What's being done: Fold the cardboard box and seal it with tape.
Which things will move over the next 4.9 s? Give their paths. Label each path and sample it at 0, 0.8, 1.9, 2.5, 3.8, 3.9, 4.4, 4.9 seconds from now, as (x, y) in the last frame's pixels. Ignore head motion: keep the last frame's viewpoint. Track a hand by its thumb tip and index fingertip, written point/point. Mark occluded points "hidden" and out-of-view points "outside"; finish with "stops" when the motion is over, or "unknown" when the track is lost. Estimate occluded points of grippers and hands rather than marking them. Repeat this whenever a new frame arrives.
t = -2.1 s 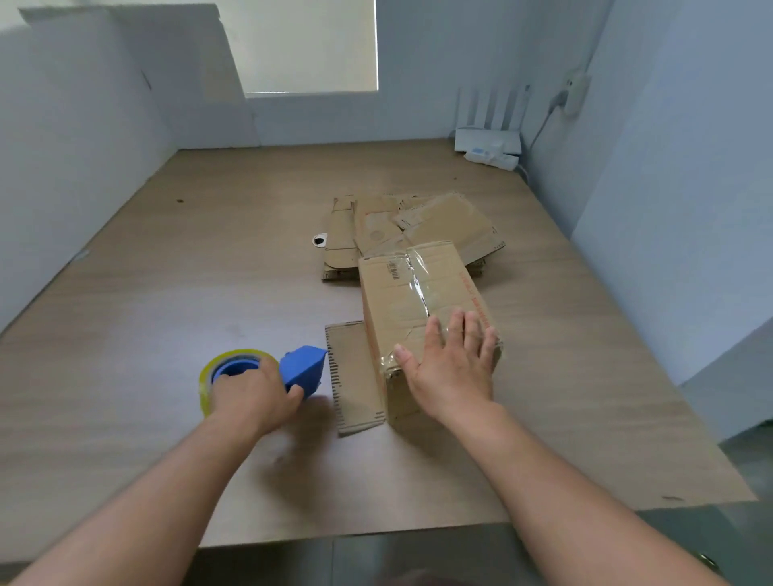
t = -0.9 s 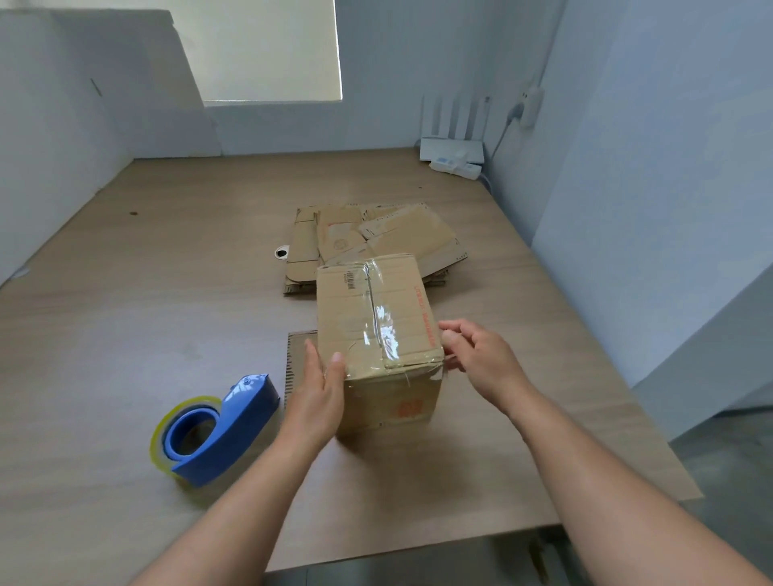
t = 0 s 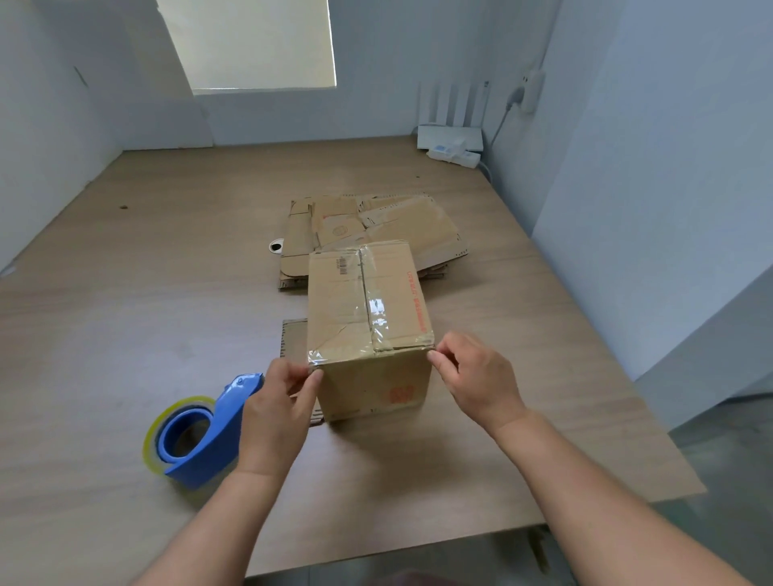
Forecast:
larger cardboard box with red print: (368, 326) (371, 318) (395, 373) (383, 343) (376, 334) (376, 334) (371, 337) (371, 337)
blue tape dispenser with tape roll: (205, 431) (205, 431) (205, 431) (205, 431) (205, 417) (227, 400) (271, 362) (258, 372)
left hand: (315, 376)/(306, 379) (326, 366)/(322, 351) (354, 327)/(329, 315) (365, 342)/(281, 305) (248, 416)/(223, 429) (257, 396)/(240, 402) (289, 387)/(295, 349) (279, 372)/(270, 367)
right hand: (430, 350)/(442, 354) (433, 344)/(423, 325) (455, 346)/(459, 300) (425, 333)/(446, 344) (398, 321)/(413, 297) (401, 315)/(427, 290) (332, 325)/(324, 306) (382, 306)/(389, 325)

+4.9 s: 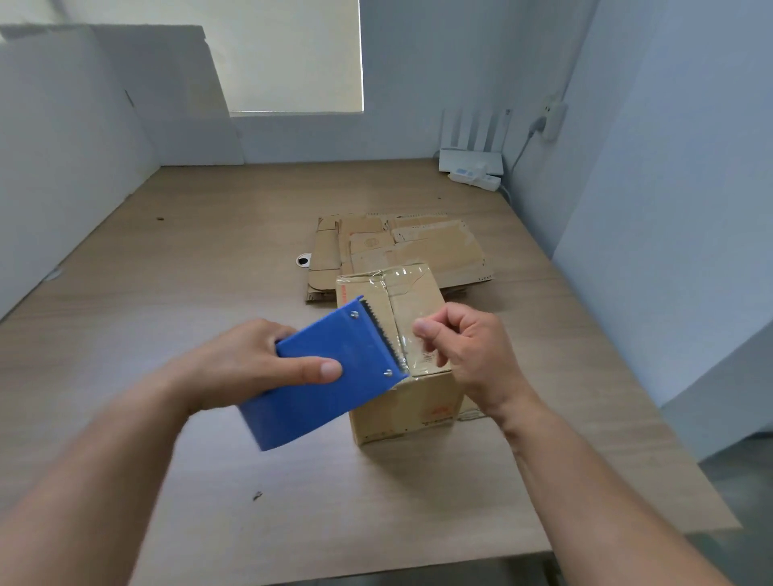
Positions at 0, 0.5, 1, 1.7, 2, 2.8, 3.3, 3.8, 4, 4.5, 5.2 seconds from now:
blue tape dispenser with tape roll: (324, 375) (283, 402) (306, 387) (307, 397) (284, 409) (214, 461) (235, 431) (248, 435) stops
left hand: (337, 376)/(315, 374) (314, 392)/(281, 417) (327, 391)/(300, 412) (340, 385)/(313, 411) (335, 397)/(297, 418) (263, 424)/(237, 426) (274, 410)/(244, 410) (358, 356)/(339, 349) (348, 351)/(329, 340) (357, 379)/(349, 336) (327, 376)/(342, 333)
right hand: (419, 321)/(426, 339) (483, 352)/(490, 374) (473, 363)/(476, 378) (446, 339)/(486, 325) (444, 336)/(481, 324) (447, 340)/(482, 340) (429, 342)/(464, 348) (426, 347)/(460, 331) (465, 338)/(455, 346) (435, 373)/(436, 328) (469, 357)/(456, 317)

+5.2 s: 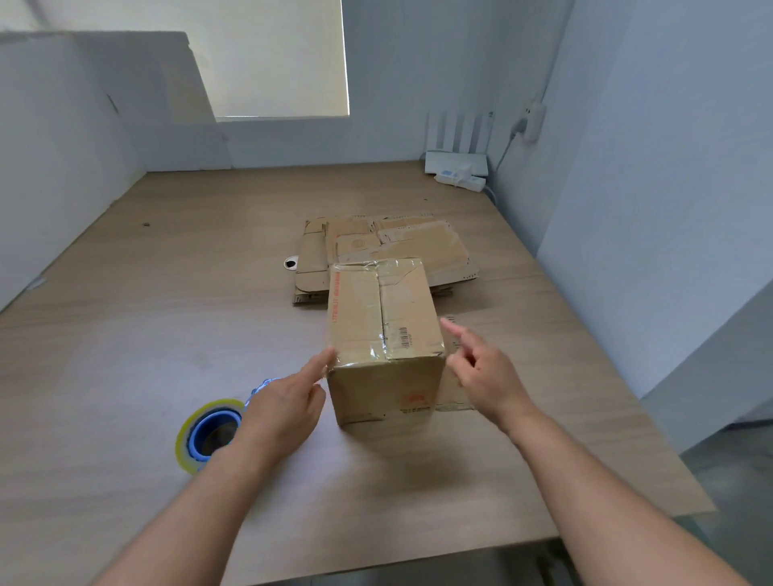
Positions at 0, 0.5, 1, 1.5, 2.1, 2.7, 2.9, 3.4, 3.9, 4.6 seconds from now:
larger cardboard box with red print: (384, 338) (382, 337) (379, 335) (390, 380) (383, 318) (385, 350) (383, 344) (388, 336) (371, 332) (366, 338)
left hand: (312, 374)/(327, 332) (333, 373)/(330, 364) (337, 329)/(324, 303) (329, 315)/(345, 345) (270, 269)/(318, 299) (363, 331)/(334, 313) (283, 319)/(278, 284) (373, 357)/(349, 304) (335, 309)/(322, 346) (342, 330)/(257, 280)
right hand: (452, 352)/(439, 314) (437, 359)/(424, 328) (437, 313)/(445, 305) (433, 306)/(418, 344) (474, 269)/(437, 300) (449, 293)/(440, 308) (483, 323)/(469, 324) (440, 303)/(430, 271) (404, 229)/(413, 249) (441, 293)/(489, 277)

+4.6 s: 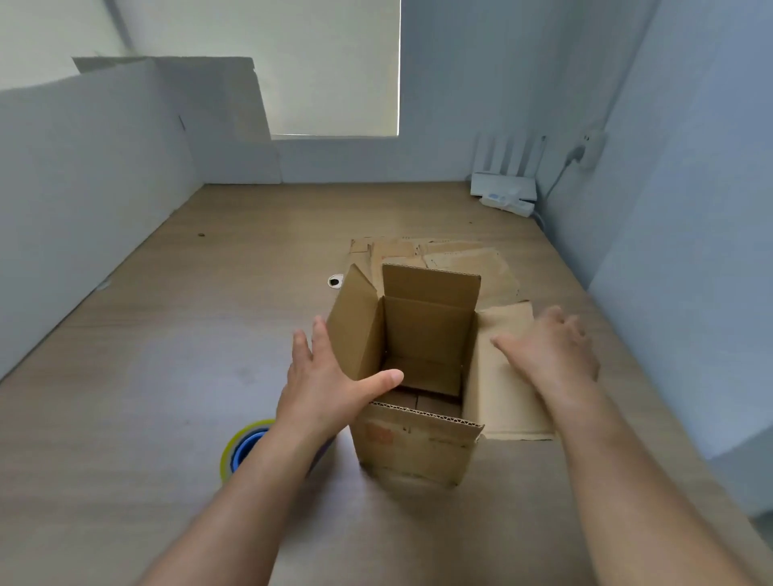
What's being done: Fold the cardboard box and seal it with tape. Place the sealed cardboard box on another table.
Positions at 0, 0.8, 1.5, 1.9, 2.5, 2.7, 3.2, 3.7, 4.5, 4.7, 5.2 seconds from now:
larger cardboard box with red print: (419, 377) (397, 393) outside hidden hidden hidden hidden hidden hidden hidden hidden
left hand: (398, 369)/(314, 310) (321, 435)/(324, 485) unknown
right hand: (497, 333)/(549, 319) (466, 388)/(472, 402) outside unknown

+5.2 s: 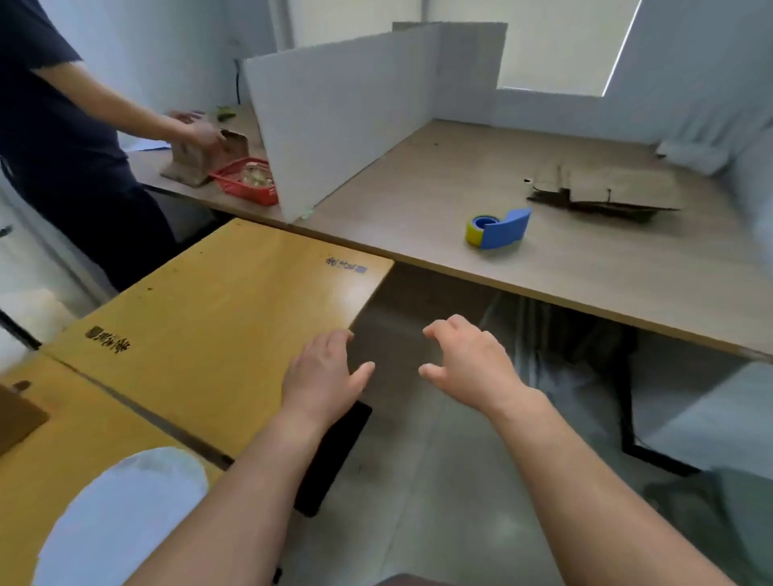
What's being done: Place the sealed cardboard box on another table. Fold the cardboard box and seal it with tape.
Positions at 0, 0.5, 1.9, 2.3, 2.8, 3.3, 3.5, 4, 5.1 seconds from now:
smaller cardboard box with white label strip: (622, 187) (622, 187) (622, 187) (621, 178) (620, 159) (608, 197) (614, 190) (609, 198) (600, 207)
left hand: (371, 355)/(349, 329) (491, 281)/(475, 257) (595, 201)/(574, 175) (598, 195)/(577, 173) (581, 149)/(581, 157) (580, 180)/(569, 176) (598, 170)/(583, 168) (572, 180)/(579, 176) (585, 192)/(567, 183)
right hand: (418, 359)/(422, 323) (526, 294)/(534, 272) (663, 211)/(694, 191) (644, 212)/(679, 199) (670, 168)/(673, 171) (654, 194)/(661, 193) (651, 191)/(659, 192) (640, 183)/(646, 188) (632, 197)/(636, 197)

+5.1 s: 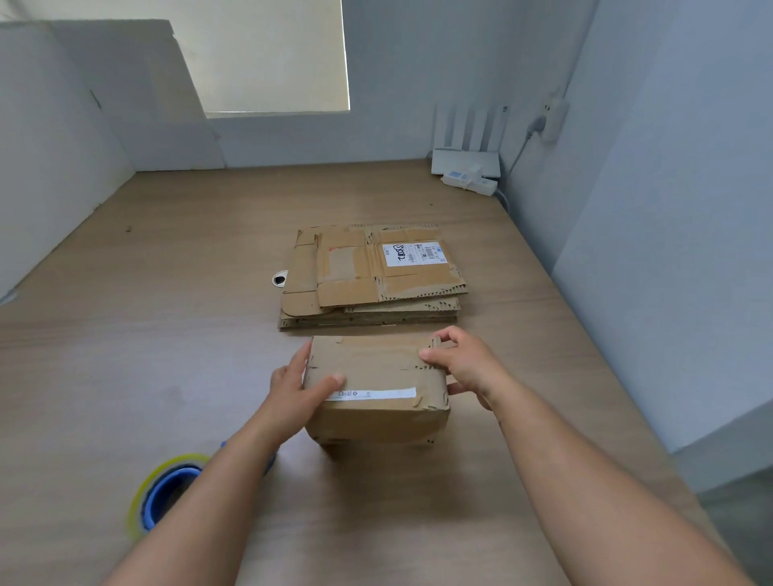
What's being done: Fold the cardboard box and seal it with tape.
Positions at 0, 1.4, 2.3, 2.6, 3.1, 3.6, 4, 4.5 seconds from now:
blue tape dispenser with tape roll: (181, 493) (181, 493) (181, 493) (181, 493) (201, 483) (349, 406) (359, 410) (355, 406)
smaller cardboard box with white label strip: (377, 387) (379, 383) (378, 413) (375, 416) (373, 419) (390, 427) (397, 434) (397, 434)
left hand: (341, 372)/(312, 340) (330, 357)/(346, 370) (336, 404)/(322, 378) (313, 398)/(303, 374) (247, 477)/(197, 493) (364, 421)/(343, 393) (374, 427)/(349, 396) (369, 420)/(350, 393)
right hand: (419, 353)/(425, 342) (426, 346)/(406, 363) (410, 401)/(410, 367) (407, 410)/(402, 377) (408, 409)/(403, 378) (407, 409)/(404, 378) (436, 386)/(427, 352) (407, 385)/(413, 390)

